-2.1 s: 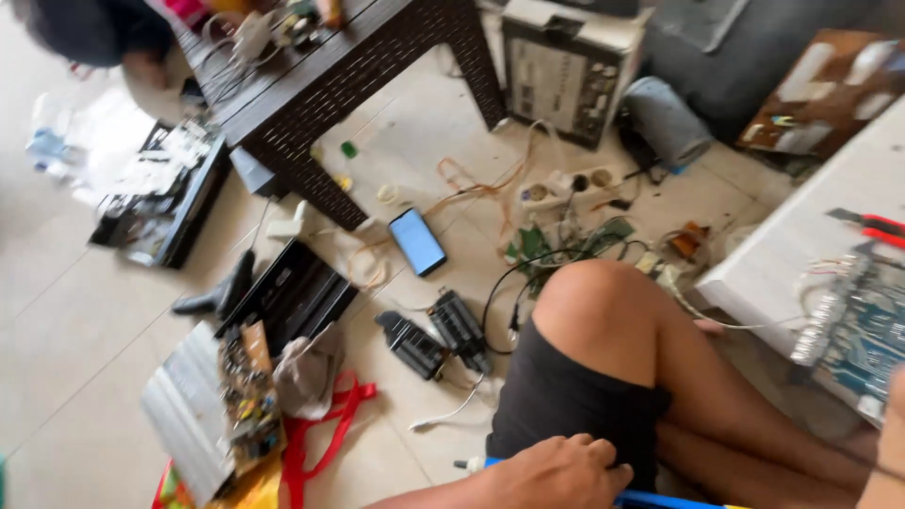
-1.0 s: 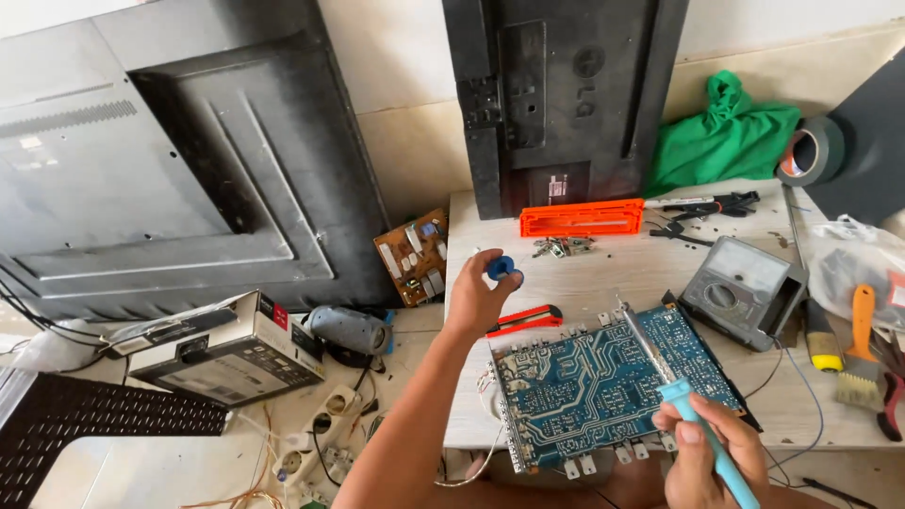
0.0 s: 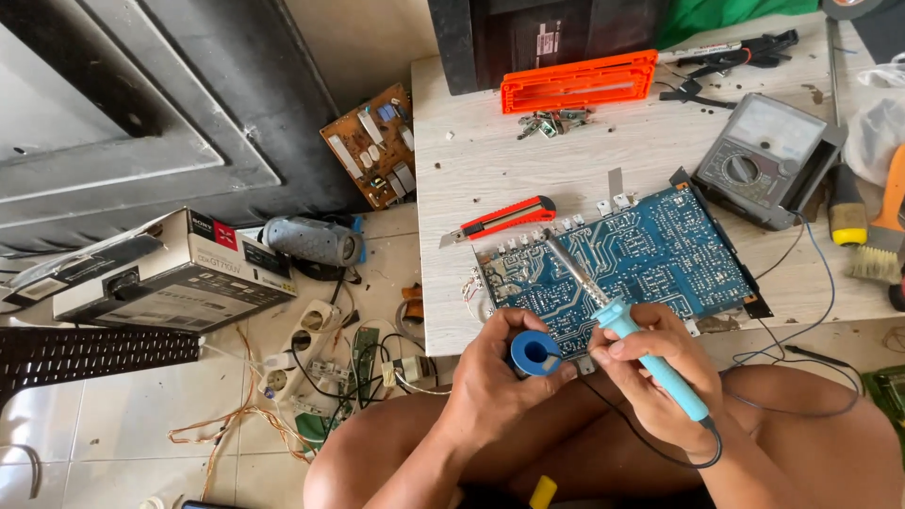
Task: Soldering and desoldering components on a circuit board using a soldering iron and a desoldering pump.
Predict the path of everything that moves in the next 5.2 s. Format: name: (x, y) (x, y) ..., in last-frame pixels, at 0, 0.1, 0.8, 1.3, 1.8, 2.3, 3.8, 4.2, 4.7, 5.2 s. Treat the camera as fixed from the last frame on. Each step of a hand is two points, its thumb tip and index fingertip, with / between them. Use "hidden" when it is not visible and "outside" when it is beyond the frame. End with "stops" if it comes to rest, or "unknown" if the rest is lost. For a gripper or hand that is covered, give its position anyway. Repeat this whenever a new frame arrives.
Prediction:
light blue soldering iron: (624, 329) (629, 317) (661, 315) (646, 323) (641, 324) stops
blue solder wire spool: (533, 353) (528, 343) (498, 301) stops
left hand: (571, 369)/(542, 336) (563, 355)/(532, 324) (519, 315)/(497, 285) stops
right hand: (603, 354)/(612, 353) (612, 342)/(621, 344) (665, 313)/(676, 307) (651, 316)/(659, 315) (647, 317)/(655, 317) (646, 318)/(652, 319) stops

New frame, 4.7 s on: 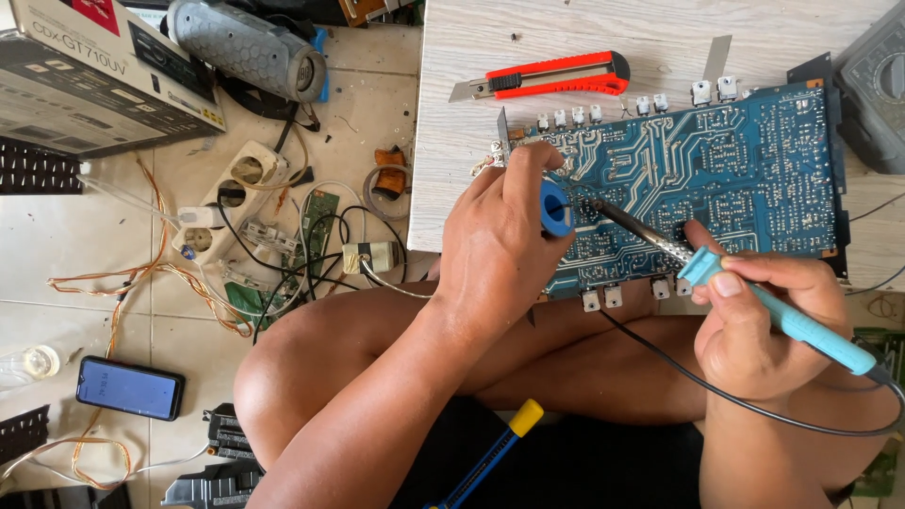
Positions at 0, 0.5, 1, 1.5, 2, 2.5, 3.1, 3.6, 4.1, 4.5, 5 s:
light blue soldering iron: (715, 274) (720, 276) (712, 277) (712, 277) (724, 283) (714, 279) (713, 280) (718, 284) (713, 280) (717, 283) (769, 288)
blue solder wire spool: (553, 208) (554, 215) (553, 214) (553, 213) (554, 216) (559, 218) (560, 215) (559, 217) (562, 216) (561, 216) (513, 179)
left hand: (549, 225)/(551, 170) (549, 229)/(554, 174) (548, 225)/(556, 174) (550, 227)/(554, 173) (556, 231)/(557, 174) (561, 233)/(561, 174) (556, 231)/(561, 171) (554, 228)/(561, 172) (558, 235)/(563, 171) (560, 233)/(563, 171) (539, 182)/(512, 138)
right hand: (730, 273)/(742, 271) (736, 278)/(744, 275) (726, 274)/(735, 270) (724, 274)/(732, 270) (738, 282)/(748, 279) (732, 278)/(740, 274) (730, 279)/(737, 276) (736, 281)/(743, 280) (730, 280)/(737, 276) (736, 282)/(745, 278) (800, 292)/(802, 289)

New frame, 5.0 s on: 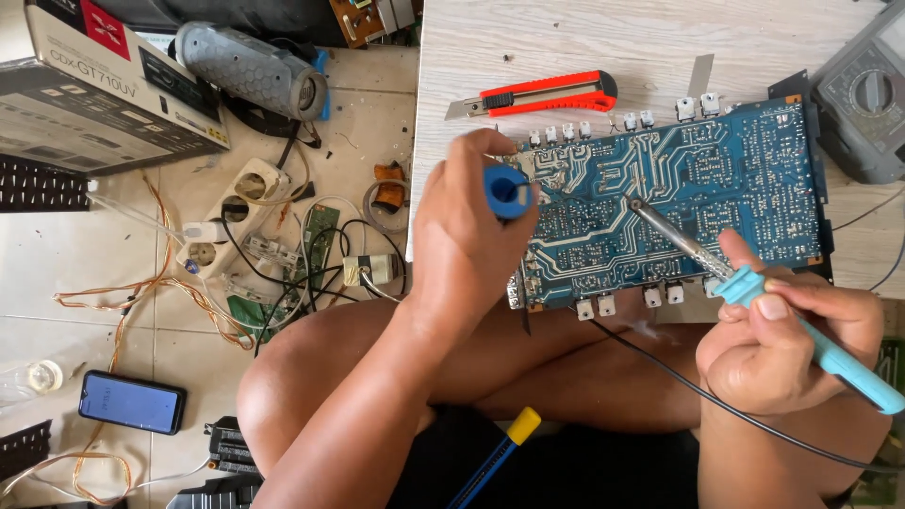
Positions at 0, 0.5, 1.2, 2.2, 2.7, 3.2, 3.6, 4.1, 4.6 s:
light blue soldering iron: (752, 294) (785, 302) (794, 295) (749, 288) (715, 287) (761, 287) (717, 287) (693, 282) (685, 284)
blue solder wire spool: (505, 192) (436, 144) (531, 23) (521, 18) (521, 18) (535, 24) (504, 207) (529, 197) (533, 196)
left hand: (530, 195)/(503, 153) (464, 155)/(434, 117) (541, 41)/outside (492, 200)/(467, 184) (491, 142)/(476, 119) (561, 33)/outside (516, 233)/(506, 162) (531, 216)/(534, 154) (537, 212)/(536, 151)
right hand: (781, 297)/(784, 295) (815, 310)/(815, 307) (812, 308)/(816, 288) (777, 290)/(778, 280) (730, 292)/(746, 280) (778, 291)/(783, 277) (729, 294)/(740, 282) (712, 287)/(717, 281) (700, 292)/(705, 283)

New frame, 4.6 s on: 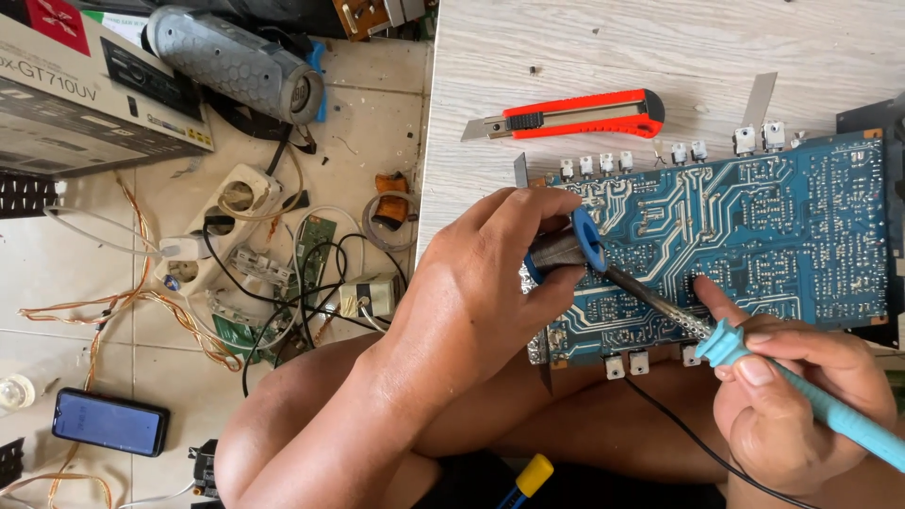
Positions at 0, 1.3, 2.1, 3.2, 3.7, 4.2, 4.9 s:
light blue soldering iron: (737, 353) (810, 355) (768, 487) hidden hidden hidden hidden
blue solder wire spool: (564, 246) (538, 177) (565, 15) stops
left hand: (572, 274)/(576, 202) (552, 206)/(544, 144) (399, 161)/(345, 103) outside (496, 487)/(495, 439) (346, 339)/(349, 332) outside
right hand: (755, 366)/(761, 355) (844, 373)/(841, 354) (802, 508)/(798, 488) (493, 73)/(472, 65) (512, 124)/(467, 104) unknown

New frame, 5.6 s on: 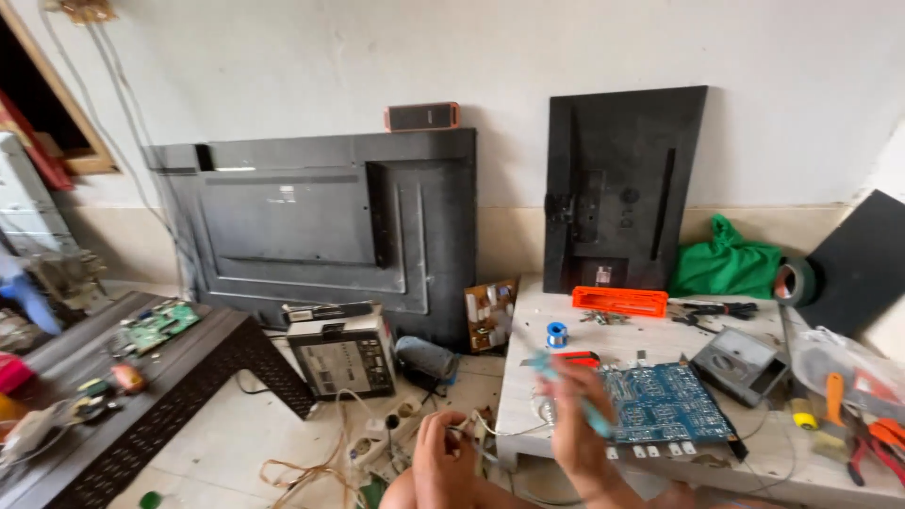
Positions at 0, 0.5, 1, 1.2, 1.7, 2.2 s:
light blue soldering iron: (554, 375) (684, 399) (728, 387) (720, 387) (715, 406) (707, 427)
blue and yellow desoldering pump: hidden hidden outside outside outside (346, 489)
right hand: (562, 383)/(551, 375) (702, 413)/(695, 404) (752, 399)/(739, 392) (747, 399)/(735, 393) (743, 420)/(728, 412) (737, 458)/(713, 449)

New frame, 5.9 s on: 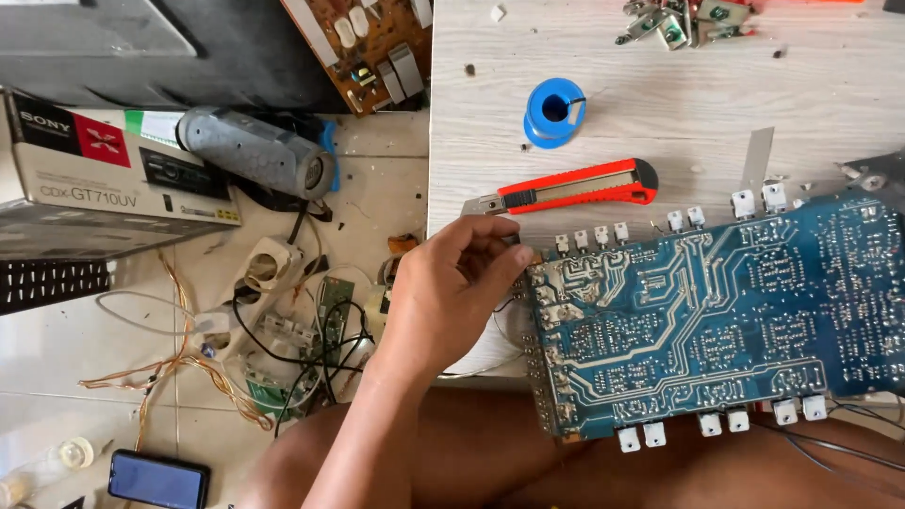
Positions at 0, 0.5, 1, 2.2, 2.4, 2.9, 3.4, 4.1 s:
light blue soldering iron: hidden hidden hidden outside outside outside (711, 485) outside
blue solder wire spool: (553, 113) (553, 113) (553, 113) (616, 462) (605, 455) (589, 446) (582, 462) (488, 407)
large blue circuit board: (721, 318) (724, 319) (721, 327) (739, 324) stops
left hand: (523, 256)/(512, 234) (521, 253)/(516, 229) (518, 256)/(512, 235) outside/(680, 498) outside/(657, 484) outside/(616, 467) outside outside/(508, 450)

